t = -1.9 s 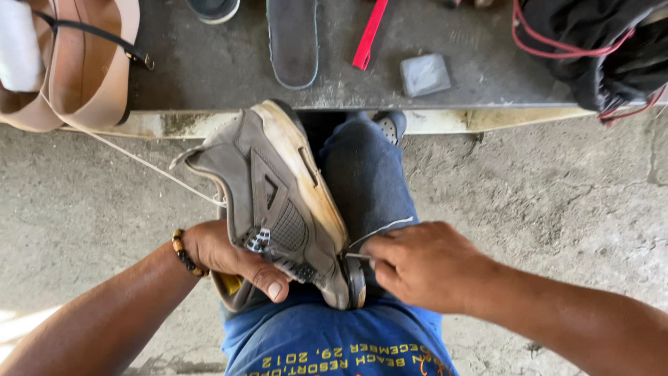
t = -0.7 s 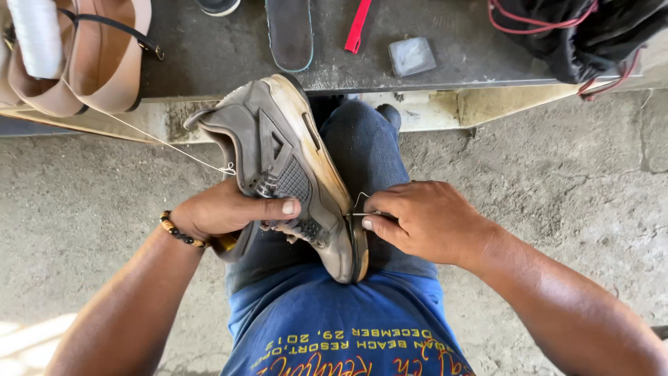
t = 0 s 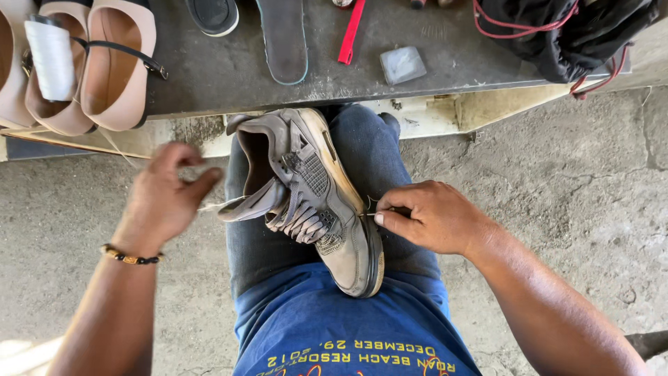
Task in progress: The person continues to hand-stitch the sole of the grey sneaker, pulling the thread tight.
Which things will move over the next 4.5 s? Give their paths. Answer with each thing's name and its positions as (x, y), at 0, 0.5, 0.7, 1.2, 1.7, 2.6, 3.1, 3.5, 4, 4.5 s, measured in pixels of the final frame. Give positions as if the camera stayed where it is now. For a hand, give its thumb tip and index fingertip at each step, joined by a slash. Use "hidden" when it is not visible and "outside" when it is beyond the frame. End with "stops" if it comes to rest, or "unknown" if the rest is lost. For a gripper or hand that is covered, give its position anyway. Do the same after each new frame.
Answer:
stitching awl: (384, 213) (385, 214) (382, 216) (369, 223) (389, 220) (388, 223) (394, 218) (404, 229) (394, 204) (380, 224)
white thread: (209, 206) (230, 165) (230, 185) (193, 159) (202, 167) (235, 169) (240, 185) (230, 190) (203, 160) (207, 161)
left hand: (220, 178)/(205, 172) (207, 162)/(214, 162) (239, 167)/(252, 163) (301, 224)/(313, 228) (285, 213)/(291, 220) (223, 180)/(213, 192) (223, 181)/(196, 205) (195, 188)/(194, 199) (267, 203)/(281, 196) (266, 210)/(256, 212)
right hand: (381, 224)/(383, 222) (381, 225)/(382, 222) (379, 223)/(379, 223) (375, 225)/(379, 240) (372, 231)/(411, 235) (362, 260)/(390, 253) (408, 229)/(395, 220) (417, 238)/(406, 233) (390, 221)/(394, 232) (351, 247)/(390, 244)

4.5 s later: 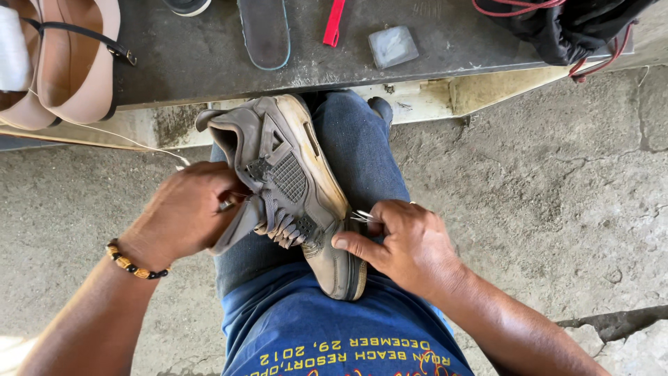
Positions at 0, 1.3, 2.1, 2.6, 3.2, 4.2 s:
grey sneaker: (290, 190) (277, 179) (284, 182) (285, 181) (278, 181) (277, 173)
stitching awl: (368, 218) (396, 215) (369, 228) (354, 226) (367, 227) (348, 234)
white thread: (177, 158) (188, 167) stops
left hand: (248, 206)/(238, 208) (281, 252)/(301, 237) (276, 249)/(285, 244) (292, 255)/(332, 226) (288, 258)/(313, 230) (280, 244)/(319, 220)
right hand: (339, 244)/(379, 239) (400, 238)/(391, 239) (391, 245)/(362, 226) (375, 243)/(352, 231) (392, 238)/(364, 237) (355, 243)/(371, 251)

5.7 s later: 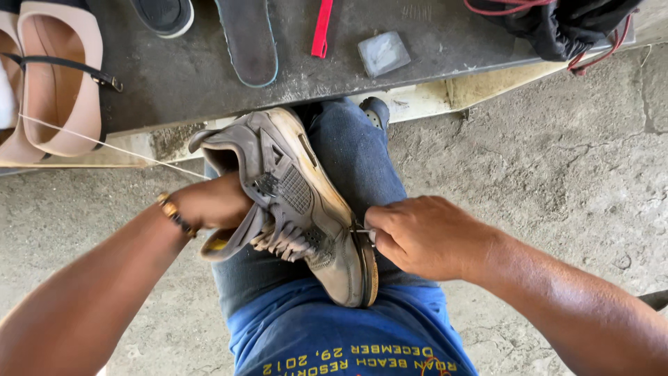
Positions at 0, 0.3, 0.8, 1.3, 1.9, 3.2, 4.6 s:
stitching awl: (367, 232) (369, 228) (370, 226) (368, 227) (366, 233) (457, 236) (420, 226)
white thread: (172, 167) (207, 190) (197, 181) (217, 192) (172, 168) (198, 179) (224, 221)
left hand: (276, 224)/(280, 216) (204, 202)/(208, 195) (191, 195)/(190, 168) (171, 189)/(182, 193) (289, 249)/(293, 243) (272, 222)/(269, 228) (189, 208)/(200, 208)
right hand: (381, 236)/(379, 242) (379, 238)/(386, 240) (379, 239)/(387, 241) (378, 238)/(384, 240) (376, 237)/(385, 249) (453, 243)/(446, 270) (412, 240)/(402, 225)

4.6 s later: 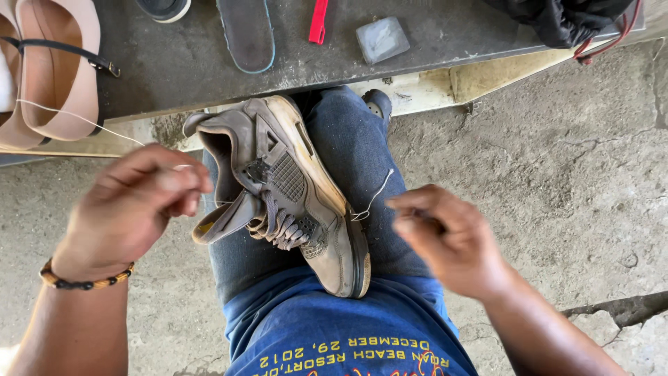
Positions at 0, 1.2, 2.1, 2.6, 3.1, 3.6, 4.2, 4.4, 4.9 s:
grey sneaker: (290, 190) (289, 190) (279, 186) (279, 191) (280, 193) (280, 193) (279, 197) (278, 196) (271, 196)
stitching awl: (415, 214) (364, 224) (376, 242) (381, 243) (380, 243) (376, 240) (353, 242) (353, 241) (361, 243)
white thread: (214, 202) (218, 193) (168, 139) stops
left hand: (183, 192)/(193, 192) (202, 197)/(158, 218) (284, 260)/(306, 242) (275, 261)/(292, 255) (274, 265)/(307, 246) (279, 268)/(301, 252) (285, 277)/(320, 247) (283, 277)/(320, 249) (267, 282)/(309, 252)
right hand: (407, 229)/(398, 214) (337, 255)/(382, 246) (363, 266)/(374, 246) (389, 260)/(368, 236) (396, 256)/(367, 237) (398, 255)/(364, 238) (377, 262)/(361, 256) (378, 263)/(356, 252) (381, 254)/(357, 249)

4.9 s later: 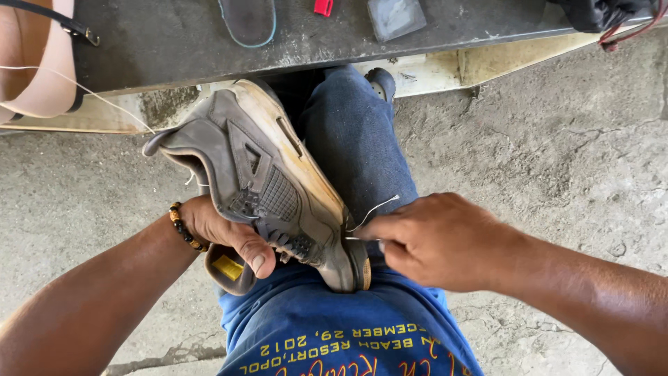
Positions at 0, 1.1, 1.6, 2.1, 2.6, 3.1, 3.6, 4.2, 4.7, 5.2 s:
grey sneaker: (269, 188) (271, 189) (302, 184) (303, 180) (304, 180) (293, 180) (292, 186) (287, 182) (292, 183) (293, 182)
stitching awl: (363, 239) (356, 235) (389, 216) (391, 210) (384, 215) (368, 219) (381, 220) (475, 229) (383, 226) (394, 216)
white thread: (144, 125) (144, 125) (119, 128) (162, 185) (187, 178) (159, 143) (166, 152) (182, 169) (196, 172) (221, 181)
left hand: (264, 279)/(309, 247) (310, 266)/(337, 230) (208, 170)/(207, 169) (145, 163)/(160, 185) (143, 163)/(162, 167) (276, 190)/(284, 192) (279, 195)/(289, 188) (297, 212)/(312, 188) (168, 162)/(140, 183) (209, 173)/(206, 156)
right hand: (385, 252)/(359, 244) (371, 254)/(373, 251) (394, 223)/(392, 227) (395, 224)/(384, 216) (391, 226)/(384, 219) (380, 223)/(382, 230) (375, 228)/(405, 233) (456, 240)/(460, 268) (377, 249)/(385, 241) (415, 231)/(402, 220)

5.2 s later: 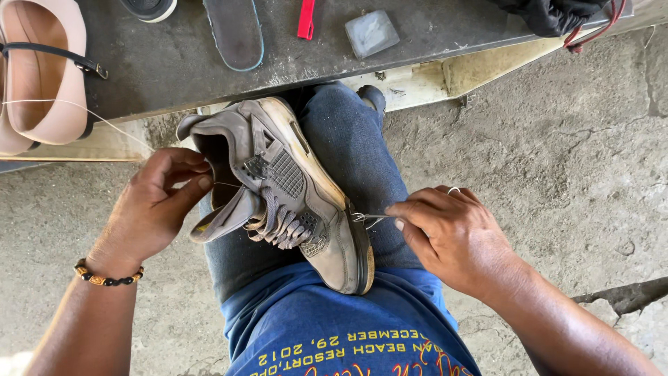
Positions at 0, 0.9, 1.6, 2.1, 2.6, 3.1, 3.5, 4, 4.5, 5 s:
grey sneaker: (288, 190) (288, 190) (287, 187) (288, 188) (270, 192) (272, 195) (272, 198) stops
stitching awl: (382, 216) (399, 211) (364, 223) (379, 265) (374, 241) (370, 240) (356, 238) (373, 240) (351, 247) (348, 248)
white thread: (214, 183) (162, 145) (209, 184) (162, 167) stops
left hand: (207, 186)/(205, 171) (213, 204)/(227, 193) (196, 192)/(147, 217) (273, 223)/(283, 234) (269, 261)/(287, 254) (272, 263)/(315, 243) (281, 271)/(326, 235) (267, 275)/(282, 269) (272, 278)/(318, 244) (282, 271)/(324, 236)
right hand: (403, 229)/(390, 219) (382, 231)/(382, 239) (340, 249)/(379, 247) (348, 283)/(359, 229) (386, 266)/(367, 238) (394, 255)/(365, 238) (382, 258)/(359, 243) (391, 247)/(357, 243) (372, 262)/(378, 264) (366, 265)/(359, 262)

